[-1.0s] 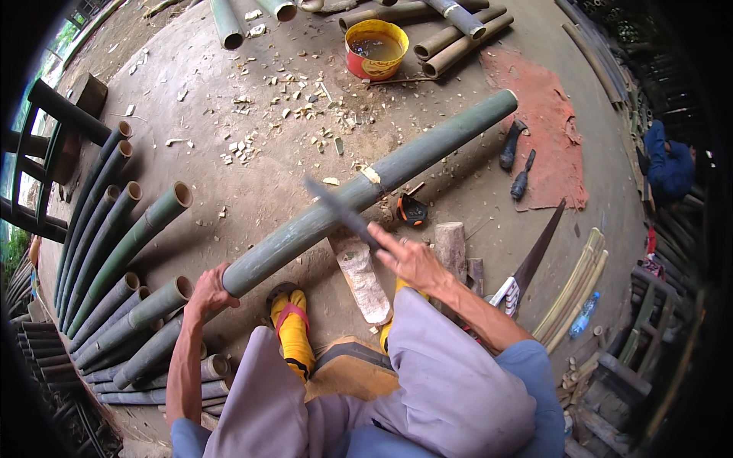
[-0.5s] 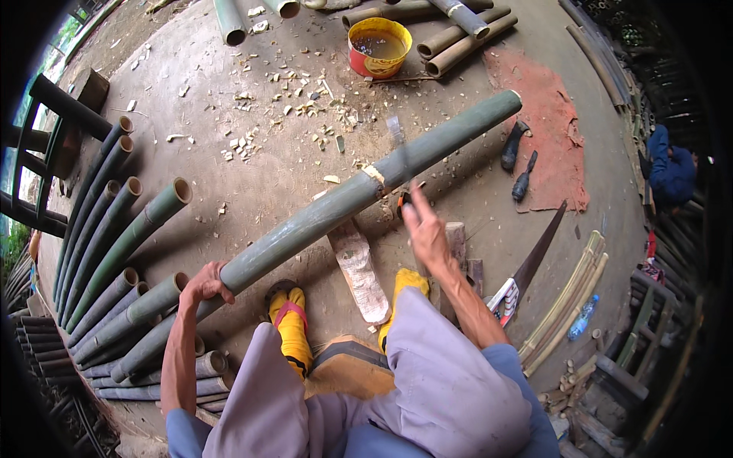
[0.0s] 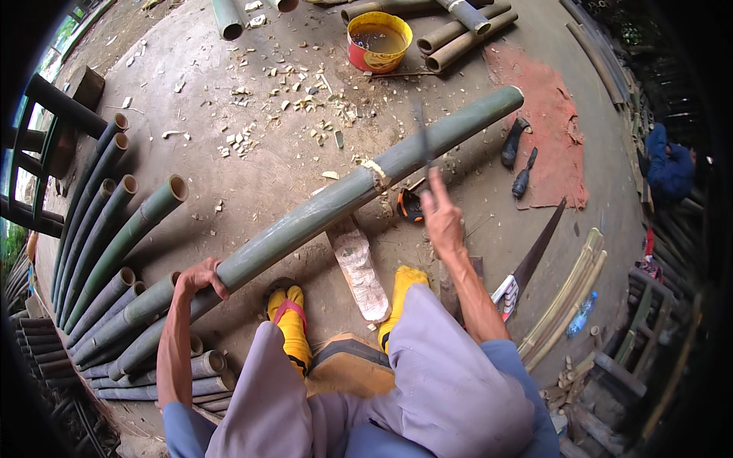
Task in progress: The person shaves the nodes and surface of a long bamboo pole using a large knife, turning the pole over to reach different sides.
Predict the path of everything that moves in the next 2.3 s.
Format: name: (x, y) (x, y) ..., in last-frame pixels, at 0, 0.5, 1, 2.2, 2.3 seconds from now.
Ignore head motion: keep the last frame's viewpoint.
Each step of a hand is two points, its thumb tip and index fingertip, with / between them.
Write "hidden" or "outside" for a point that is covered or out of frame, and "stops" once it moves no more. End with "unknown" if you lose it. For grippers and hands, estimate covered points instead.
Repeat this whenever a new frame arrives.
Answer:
long green bamboo pole: (340, 200) (388, 169) (447, 130) (391, 196) (394, 193)
large knife: (426, 151) (465, 179) (469, 178) (370, 221) (377, 212)
left hand: (224, 300)/(231, 276) (280, 278)/(273, 242) (385, 204)/(388, 155) (281, 318)/(267, 294) (281, 318)/(266, 294)
right hand: (417, 205)/(427, 177) (452, 220)/(465, 198) (452, 229)/(465, 204) (398, 249)/(400, 258) (402, 243)/(404, 252)

